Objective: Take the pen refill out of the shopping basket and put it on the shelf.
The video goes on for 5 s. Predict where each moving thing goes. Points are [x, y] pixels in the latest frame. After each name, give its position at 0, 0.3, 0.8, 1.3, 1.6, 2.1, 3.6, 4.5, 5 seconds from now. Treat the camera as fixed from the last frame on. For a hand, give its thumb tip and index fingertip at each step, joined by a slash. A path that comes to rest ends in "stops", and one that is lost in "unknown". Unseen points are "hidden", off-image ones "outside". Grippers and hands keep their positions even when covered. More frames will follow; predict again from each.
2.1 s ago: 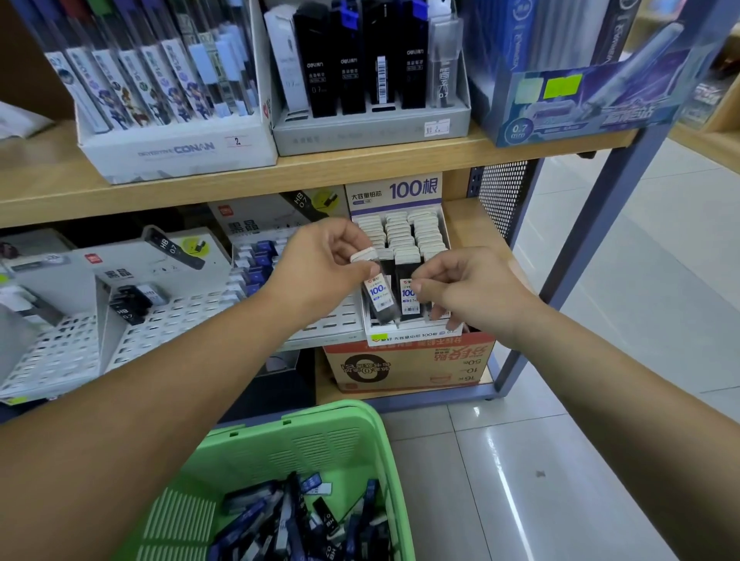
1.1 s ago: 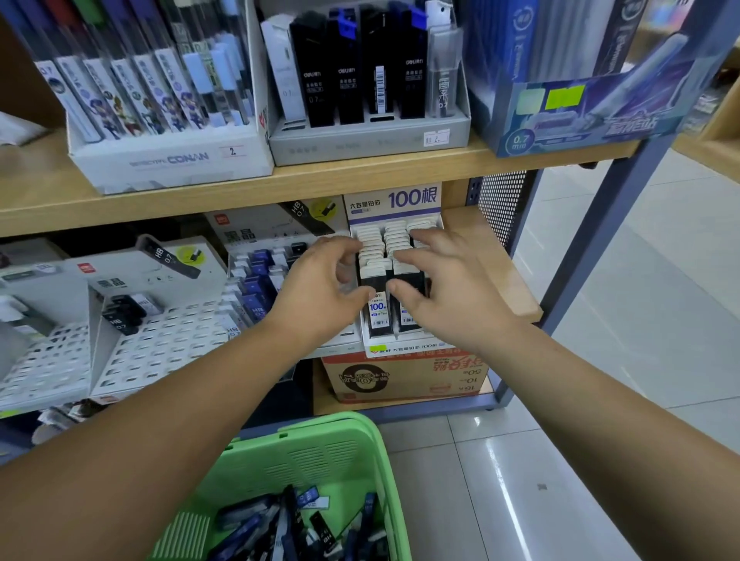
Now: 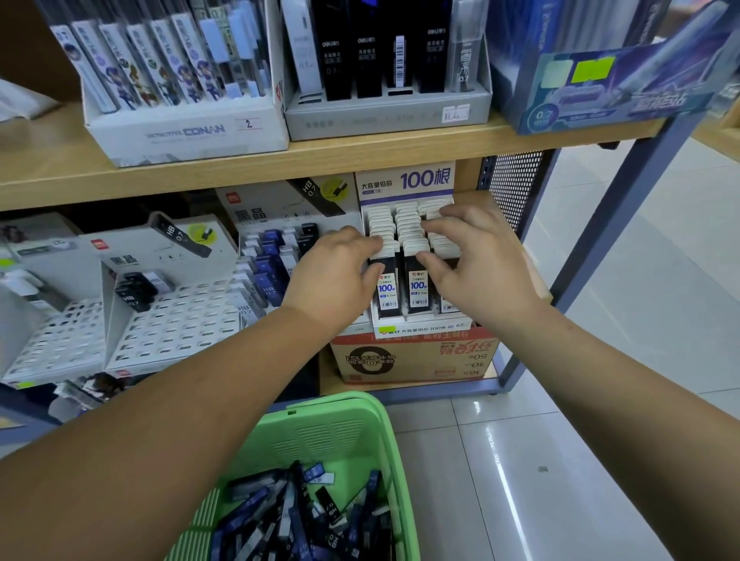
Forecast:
white-capped 100-lead refill box: hidden hidden hidden hidden hidden hidden [231, 511] [218, 475] [172, 432]
left hand: [377, 263]/[377, 239] [330, 329]/[330, 296] [258, 548]/[263, 530] outside/[258, 509] outside/[261, 503] [266, 555]/[245, 504] [248, 514]/[246, 504] [250, 451]/[256, 460] [219, 435]/[220, 436]
right hand: [424, 256]/[426, 227] [356, 319]/[371, 327] outside/[308, 525] outside/[314, 498] [321, 549]/[320, 490] [330, 542]/[326, 473] [321, 488]/[328, 490] [253, 481]/[260, 505] [155, 529]/[218, 535]

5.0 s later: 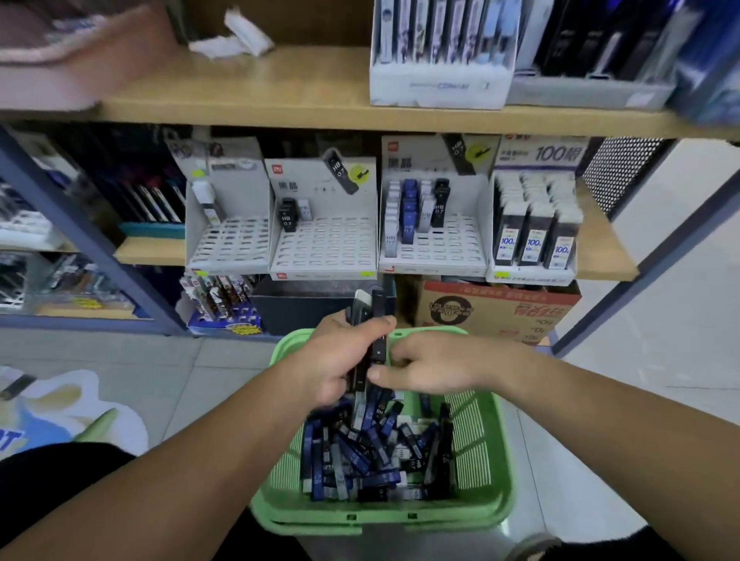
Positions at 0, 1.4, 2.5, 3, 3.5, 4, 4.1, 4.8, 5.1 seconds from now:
white-capped 100-lead refill box: [360, 315] [563, 220] [539, 243] [539, 231] stops
black HB lead refill case: hidden [471, 264] [485, 268] [464, 253] [415, 229] [411, 246] [413, 243] [446, 209] [441, 215]
black HB lead refill case: hidden [451, 284] [463, 284] [423, 265] [345, 245] [357, 232] [362, 226] [382, 244] [375, 244]
left hand: [398, 320]/[391, 325] [495, 277]/[488, 279] [511, 288]/[501, 283] [479, 265]/[467, 269] [387, 228]/[382, 239] [396, 239]/[389, 229] [402, 235]/[393, 228] [401, 208]/[415, 228] [403, 219]/[407, 226]
right hand: [368, 369]/[402, 384] [579, 198]/[580, 202] [549, 233]/[553, 207] [478, 245]/[480, 238] [434, 229]/[441, 222] [415, 263]/[423, 250] [409, 261]/[418, 250] [453, 215]/[454, 215] [445, 222]/[448, 224]

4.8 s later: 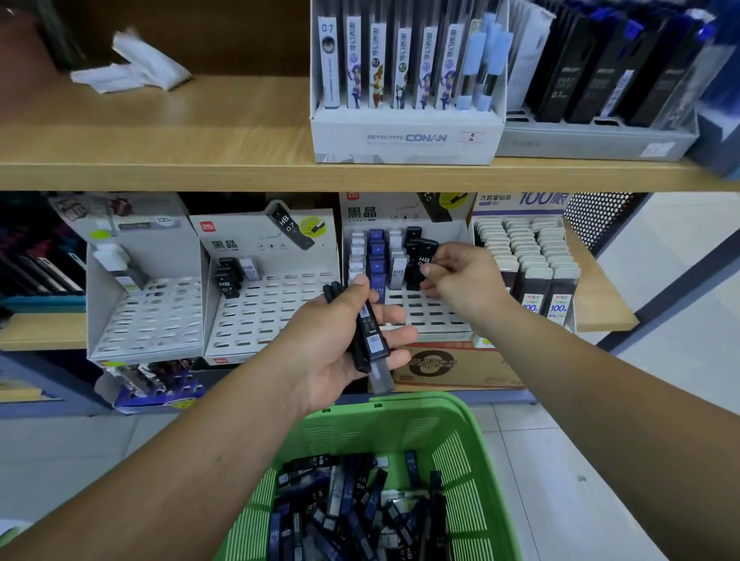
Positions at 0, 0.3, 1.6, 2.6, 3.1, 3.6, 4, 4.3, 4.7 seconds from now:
black HB lead refill case: [421, 264] [415, 269] [406, 266] [406, 266] [406, 266] hidden hidden hidden hidden
black HB lead refill case: [371, 333] [357, 340] [269, 323] [227, 290] stops
white HB lead refill case: [380, 372] [363, 368] [209, 379] [183, 341] [277, 325] [414, 270] [416, 264] [400, 273] [397, 276]
black HB lead refill case: hidden hidden hidden hidden hidden [322, 293] [347, 316] [342, 308] [354, 290]
black HB lead refill case: [346, 325] [336, 325] [200, 317] [134, 338] [219, 296] [307, 314] [329, 309] [323, 306] [319, 304]
left hand: [367, 279]/[386, 300] [370, 292]/[376, 298] [243, 297]/[243, 315] [156, 290]/[177, 305] [263, 279]/[260, 289] [331, 296]/[336, 309] [349, 312]/[356, 320] [341, 309]/[352, 321] [340, 303]/[344, 313]
right hand: [429, 269]/[431, 272] [421, 276]/[424, 279] [260, 327]/[267, 321] [223, 302]/[239, 306] [264, 329]/[273, 319] [412, 272]/[431, 274] [416, 269]/[423, 271] [405, 273]/[406, 276] [402, 273]/[411, 282]

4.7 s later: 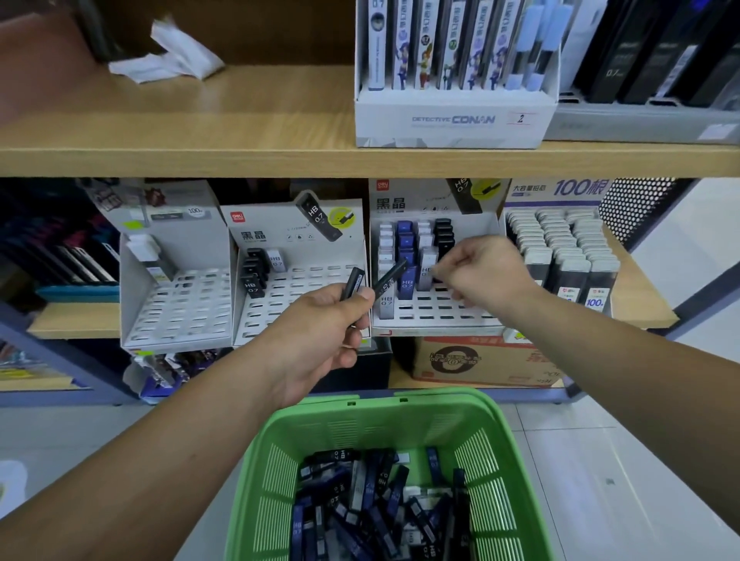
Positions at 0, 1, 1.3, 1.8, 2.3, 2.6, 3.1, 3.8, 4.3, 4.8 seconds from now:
black HB lead refill case: [386, 281] [429, 257] [441, 260] [464, 252] [444, 265] [445, 266] stops
black HB lead refill case: [351, 295] [393, 289] [397, 286] [382, 298] [382, 294] [374, 286] [361, 307] [263, 284] [248, 288] [250, 293]
left hand: [373, 293]/[376, 304] [419, 272]/[420, 302] [420, 262]/[430, 304] [382, 285]/[402, 309] [388, 291]/[384, 294] [379, 284]/[378, 287] [367, 297]/[372, 301] [248, 341]/[245, 324] [250, 337]/[243, 322] [318, 435]/[313, 424]
right hand: [432, 266]/[441, 275] [466, 247]/[451, 226] [463, 246]/[454, 238] [479, 240]/[477, 229] [457, 248]/[446, 243] [457, 258]/[448, 252] [356, 267]/[357, 262] [268, 274]/[265, 264] [240, 293]/[240, 287] [333, 481]/[341, 466]

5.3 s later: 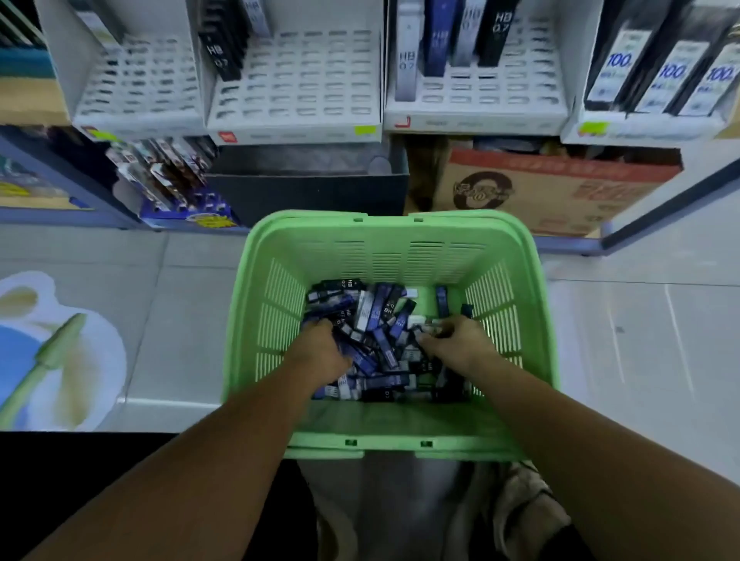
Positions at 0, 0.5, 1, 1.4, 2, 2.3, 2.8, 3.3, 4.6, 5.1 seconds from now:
bunch of assorted lead refill cases: hidden hidden hidden hidden hidden hidden [442, 333] [430, 298] [352, 127] [357, 127]
left hand: [354, 359]/[335, 344] [357, 360]/[314, 328] [371, 357]/[320, 317] [373, 355]/[330, 315] [367, 361]/[345, 343] [357, 344]/[345, 337] [351, 331]/[345, 320] [395, 324]/[395, 304] [373, 219]/[357, 184] [429, 182]/[411, 164]
right hand: [417, 339]/[434, 336] [418, 334]/[451, 328] [398, 332]/[451, 324] [396, 331]/[447, 320] [413, 357]/[446, 327] [416, 336]/[433, 324] [422, 325]/[429, 298] [408, 285]/[414, 259] outside/[318, 109] [353, 37]/[383, 30]

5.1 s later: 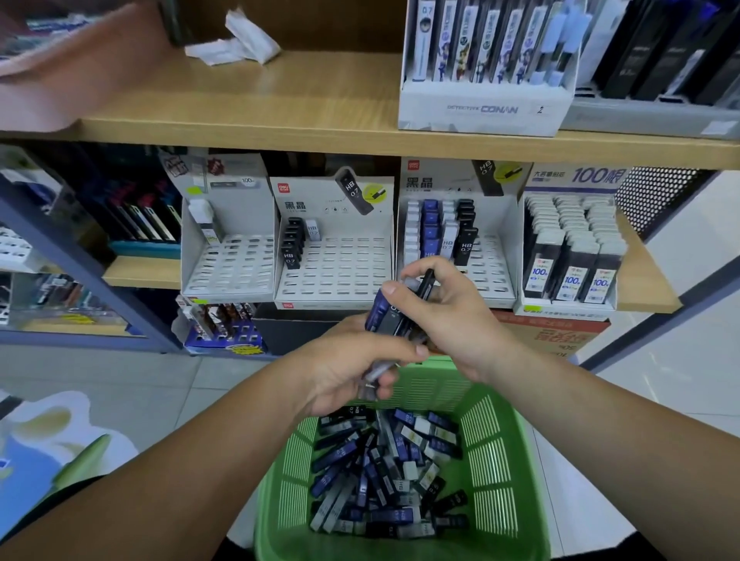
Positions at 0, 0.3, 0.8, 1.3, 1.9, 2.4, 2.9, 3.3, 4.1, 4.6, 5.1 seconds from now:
black HB lead refill case: [419, 296] [415, 292] [406, 280] [463, 269] [462, 269] [473, 266] [474, 248] [470, 250] [476, 243] stops
white HB lead refill case: hidden hidden hidden hidden hidden hidden hidden [415, 294] [430, 263] [471, 231] [453, 244]
bunch of assorted lead refill cases: [386, 327] [383, 326] [388, 320] [395, 304] [406, 269] [395, 264] [392, 274] [385, 274] [372, 264] [399, 285] [404, 284]
left hand: [429, 362]/[417, 349] [419, 360]/[412, 350] [422, 352]/[413, 335] [441, 301]/[419, 308] [443, 278]/[439, 272] [434, 245]/[422, 266] [424, 271]/[426, 274] [425, 257]/[426, 265] [414, 253]/[399, 255] [431, 254]/[421, 283] [427, 279]/[435, 291]
right hand: [386, 285]/[400, 276] [392, 269]/[391, 273] [405, 285]/[408, 291] [458, 250]/[474, 251] [468, 260]/[470, 224] [467, 280]/[471, 276] [470, 261]/[478, 261] [464, 267]/[474, 266] [434, 280]/[440, 283] [479, 230]/[482, 217] [467, 236]/[461, 214]

